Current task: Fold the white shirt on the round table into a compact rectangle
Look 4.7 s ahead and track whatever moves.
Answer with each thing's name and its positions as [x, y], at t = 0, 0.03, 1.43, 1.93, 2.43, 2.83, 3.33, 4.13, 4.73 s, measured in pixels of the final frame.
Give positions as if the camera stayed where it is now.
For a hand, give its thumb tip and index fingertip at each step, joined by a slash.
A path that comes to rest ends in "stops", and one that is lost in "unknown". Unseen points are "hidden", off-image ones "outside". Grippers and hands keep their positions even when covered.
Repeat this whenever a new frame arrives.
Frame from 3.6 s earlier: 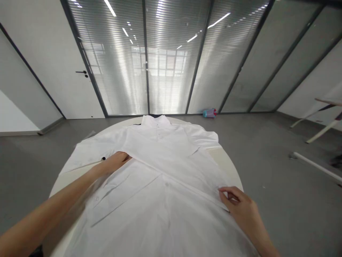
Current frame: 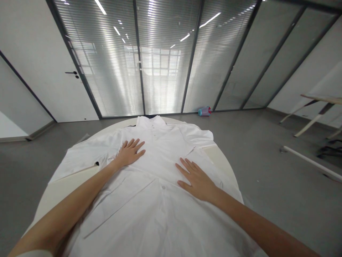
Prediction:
right hand: [178, 183]/[175, 165] [180, 183]/[177, 165] [162, 131]/[160, 131] [161, 128]/[165, 120] [167, 125]/[163, 125] [162, 129]/[164, 126] [159, 134]/[160, 131] [166, 134]/[164, 130] [165, 134]/[164, 126]

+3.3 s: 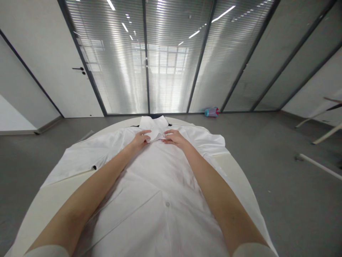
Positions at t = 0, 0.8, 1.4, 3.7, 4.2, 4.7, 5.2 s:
left hand: [150, 139]/[151, 132] [146, 138]/[147, 129] [146, 141]/[144, 137] [142, 140]/[144, 140] [158, 144]/[161, 136] [152, 139]/[152, 133] [152, 140]/[148, 132]
right hand: [163, 136]/[165, 133] [171, 137]/[170, 132] [170, 137]/[170, 128] [169, 140]/[167, 140] [164, 138]/[162, 139] [157, 140]/[160, 133] [158, 138]/[165, 132]

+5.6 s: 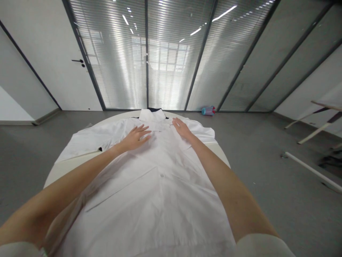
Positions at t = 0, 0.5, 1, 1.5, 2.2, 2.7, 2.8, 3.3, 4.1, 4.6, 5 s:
white long-sleeved shirt: [156, 163] [156, 165] [153, 166] [155, 166] [154, 169] [150, 166] stops
left hand: [150, 137]/[151, 132] [149, 177]/[154, 164] [198, 245]/[195, 243] [223, 219]/[244, 213] [231, 227]/[223, 224] [196, 241]/[183, 239] [194, 242]/[179, 244] outside outside outside outside
right hand: [172, 122]/[172, 119] [192, 137]/[192, 134] [199, 153]/[199, 151] [200, 150]/[200, 150] [192, 140]/[195, 144] [179, 127]/[184, 126] [181, 126]/[184, 125] [161, 130]/[161, 129] [155, 126]/[158, 122] [156, 123]/[157, 120] [155, 126]/[158, 122]

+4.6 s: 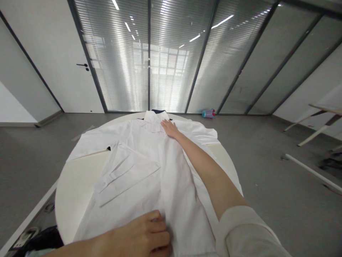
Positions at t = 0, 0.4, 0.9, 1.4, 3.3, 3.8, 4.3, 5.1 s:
white long-sleeved shirt: [155, 164] [155, 165] [155, 164] [157, 162] [156, 164] [153, 166] [151, 166] [162, 170]
left hand: [173, 254]/[163, 254] [170, 256]/outside outside/[165, 254] [199, 199]/[199, 174] [200, 248]/[208, 245] [111, 193]/[102, 202] [96, 225]/[97, 197] [150, 250]/[167, 244]
right hand: [161, 124]/[162, 121] [160, 127]/[162, 123] [159, 130]/[162, 124] [160, 128]/[161, 124] [162, 128]/[165, 124] [130, 131]/[132, 128] [135, 128]/[136, 131] [156, 131]/[158, 135]

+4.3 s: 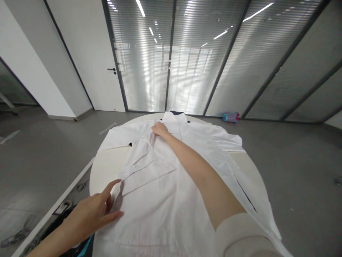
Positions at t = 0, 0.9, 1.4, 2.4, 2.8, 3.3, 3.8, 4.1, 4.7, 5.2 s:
white long-sleeved shirt: [167, 166] [178, 171] [180, 171] [185, 171] [184, 169] [185, 171] [185, 171] [186, 171] [187, 169] [184, 169]
left hand: [118, 209]/[119, 186] [167, 245]/[184, 244] unknown
right hand: [154, 128]/[154, 131] [174, 132]/[175, 136] [176, 134]/[176, 137] [186, 229]/[171, 223] outside/[177, 228] [198, 255]/[186, 239] [204, 253]/[192, 247] outside [174, 241]/[164, 213] outside/[158, 251]

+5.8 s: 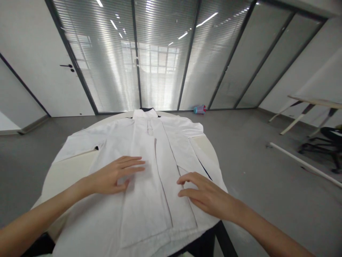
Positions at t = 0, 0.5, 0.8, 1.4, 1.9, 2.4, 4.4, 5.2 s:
white long-sleeved shirt: [156, 160] [156, 164] [156, 165] [156, 159] [156, 159] [153, 150] stops
left hand: [130, 179]/[147, 169] [123, 226]/[151, 220] [125, 228]/[152, 219] [129, 213]/[150, 198] [133, 209]/[156, 192] [138, 150]/[142, 155] [135, 167]/[137, 162] [150, 167]/[152, 155]
right hand: [189, 194]/[177, 198] [193, 209]/[180, 208] [195, 207]/[182, 209] [187, 196]/[174, 191] [182, 192]/[169, 190] [170, 154]/[174, 163] unknown

